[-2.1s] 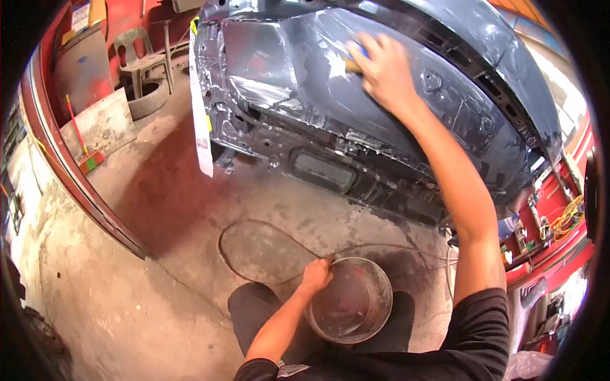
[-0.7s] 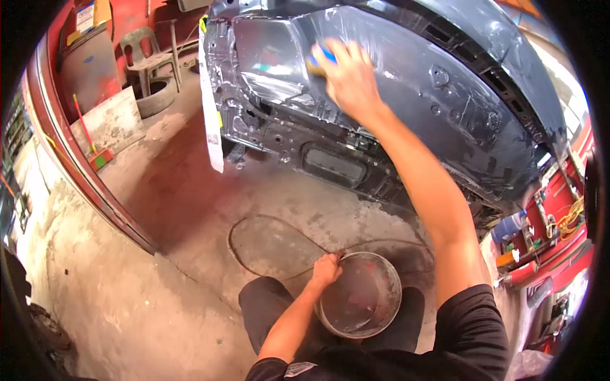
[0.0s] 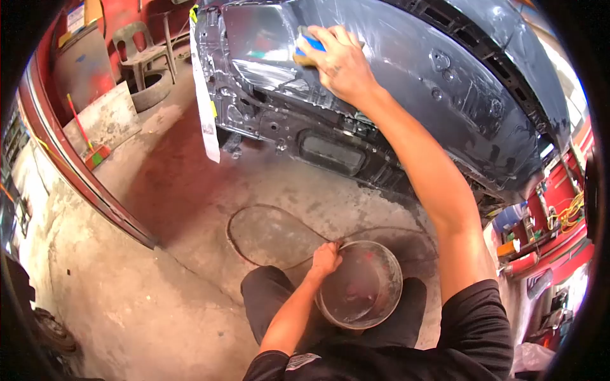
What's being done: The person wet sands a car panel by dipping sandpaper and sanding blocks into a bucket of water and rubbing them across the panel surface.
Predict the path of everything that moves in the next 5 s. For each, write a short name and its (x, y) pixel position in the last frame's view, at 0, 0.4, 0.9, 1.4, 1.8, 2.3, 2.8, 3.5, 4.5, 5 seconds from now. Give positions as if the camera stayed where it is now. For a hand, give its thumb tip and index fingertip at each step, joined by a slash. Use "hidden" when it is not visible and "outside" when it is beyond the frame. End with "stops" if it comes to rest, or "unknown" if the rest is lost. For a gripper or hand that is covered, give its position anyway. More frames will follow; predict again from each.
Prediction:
blue and red sanding block: (314, 45) (333, 33) (387, 62) (378, 24) (353, 5) (337, 0) (392, 24) (368, 34) (348, 27) (355, 36)
yellow-brown sandpaper sheet: (304, 57) (325, 45) (380, 74) (367, 33) (341, 15) (329, 10) (382, 31) (356, 44) (340, 39) (346, 49)
right hand: (321, 62)/(301, 44) (346, 52)/(323, 29) (385, 75)/(380, 56) (378, 35)/(365, 16) (353, 20)/(347, 2) (345, 19)/(335, 2) (396, 38)/(385, 20) (376, 58)/(367, 43) (356, 41)/(338, 21) (361, 50)/(344, 30)

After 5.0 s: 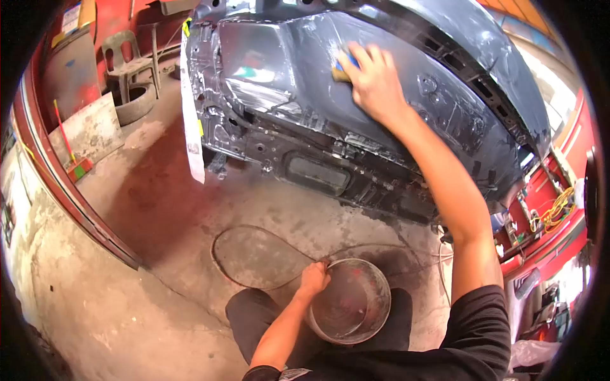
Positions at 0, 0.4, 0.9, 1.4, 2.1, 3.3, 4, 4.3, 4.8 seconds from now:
blue and red sanding block: (349, 61) (333, 72) (303, 49) (271, 110) (274, 113) (266, 109) (411, 168) (379, 155) (393, 146)
yellow-brown sandpaper sheet: (340, 73) (324, 84) (295, 60) (266, 124) (271, 125) (258, 121) (402, 176) (372, 166) (382, 155)
right hand: (354, 75)/(339, 54) (340, 84)/(321, 65) (313, 67)/(290, 45) (280, 120)/(268, 103) (290, 122)/(266, 110) (266, 117)/(263, 104) (400, 174)/(398, 161) (378, 166)/(375, 153) (396, 160)/(387, 143)

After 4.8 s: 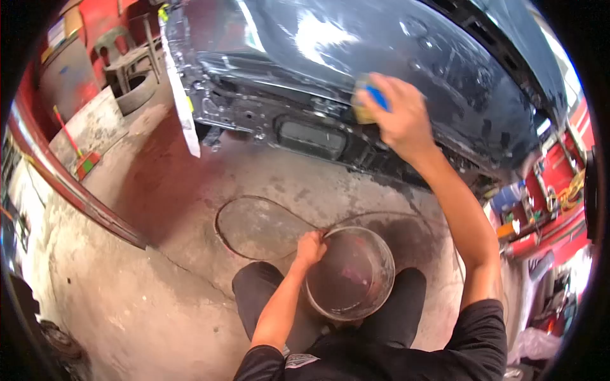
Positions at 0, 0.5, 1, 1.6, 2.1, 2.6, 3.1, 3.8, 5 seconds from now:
blue and red sanding block: (376, 97) (291, 41) (250, 37) (201, 29) (296, 3) (347, 13) (361, 229) (372, 233) (358, 203)
yellow-brown sandpaper sheet: (364, 108) (282, 55) (249, 52) (195, 47) (285, 14) (338, 22) (356, 223) (339, 256) (349, 267)
left hand: (327, 241)/(326, 231) (328, 240)/(327, 232) (328, 240)/(328, 231) (327, 242)/(326, 233) (329, 243)/(327, 232) (326, 245)/(324, 233) (366, 232)/(356, 223) (336, 257)/(336, 243) (348, 203)/(347, 207)
right hand: (382, 113)/(368, 93) (302, 59)/(277, 43) (265, 50)/(239, 40) (210, 38)/(203, 31) (315, 23)/(293, 2) (347, 30)/(338, 10) (360, 246)/(360, 231) (380, 230)/(368, 228) (379, 232)/(374, 226)

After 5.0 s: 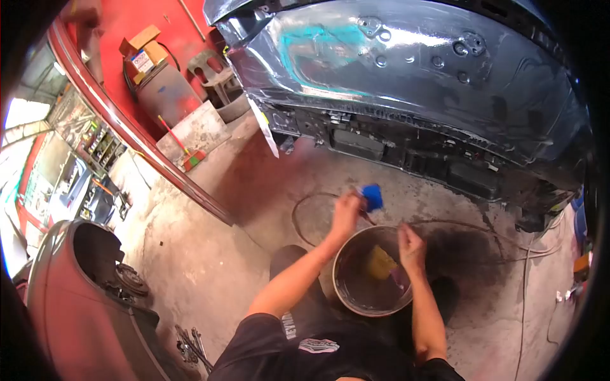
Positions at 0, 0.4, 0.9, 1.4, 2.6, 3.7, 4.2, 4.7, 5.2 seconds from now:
blue and red sanding block: (371, 197) (262, 64) (254, 28) (277, 26) (256, 27) (311, 103) (262, 31) (289, 58) (365, 141)
left hand: (359, 196)/(362, 200) (258, 62)/(261, 70) (260, 32)/(251, 34) (280, 31)/(272, 31) (251, 35)/(250, 28) (309, 115)/(312, 101) (262, 37)/(258, 32) (288, 64)/(286, 58) (354, 149)/(364, 143)

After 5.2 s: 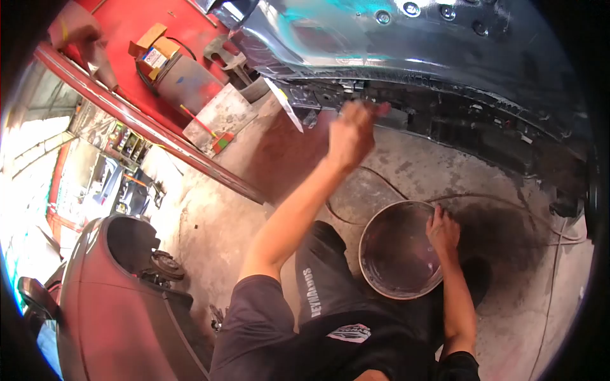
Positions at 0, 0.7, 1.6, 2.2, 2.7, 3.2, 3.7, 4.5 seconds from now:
blue and red sanding block: (379, 110) (281, 13) (298, 36) (379, 76) (341, 61) (451, 175) (407, 233) (435, 232)
left hand: (368, 119)/(378, 112) (283, 18)/(276, 19) (301, 39)/(292, 41) (368, 87)/(378, 76) (343, 65)/(339, 55) (448, 184)/(454, 172) (401, 236)/(400, 219) (389, 211)/(391, 196)
right hand: (432, 219)/(439, 206) (431, 216)/(439, 206) (433, 216)/(439, 204) (432, 217)/(438, 204) (433, 216)/(440, 203) (433, 216)/(437, 199) (412, 239)/(409, 226) (434, 239)/(436, 228)

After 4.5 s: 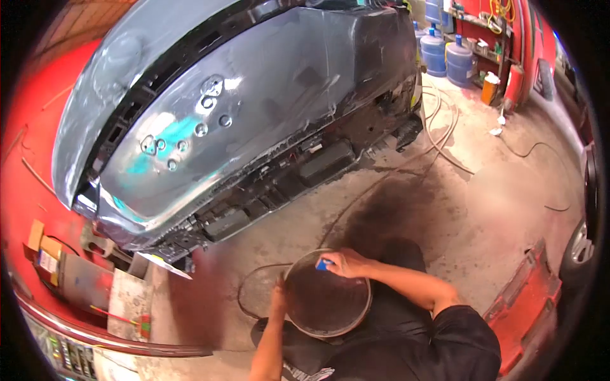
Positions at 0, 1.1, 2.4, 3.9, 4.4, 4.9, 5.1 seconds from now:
blue and red sanding block: (325, 264) (324, 256) (326, 255) (423, 22) (402, 24) (374, 66) (375, 104)
right hand: (328, 269)/(323, 261) (330, 260)/(325, 252) (331, 258)/(328, 250) (423, 31)/(424, 21) (403, 25)/(404, 15) (379, 73)/(378, 61) (379, 110)/(377, 100)

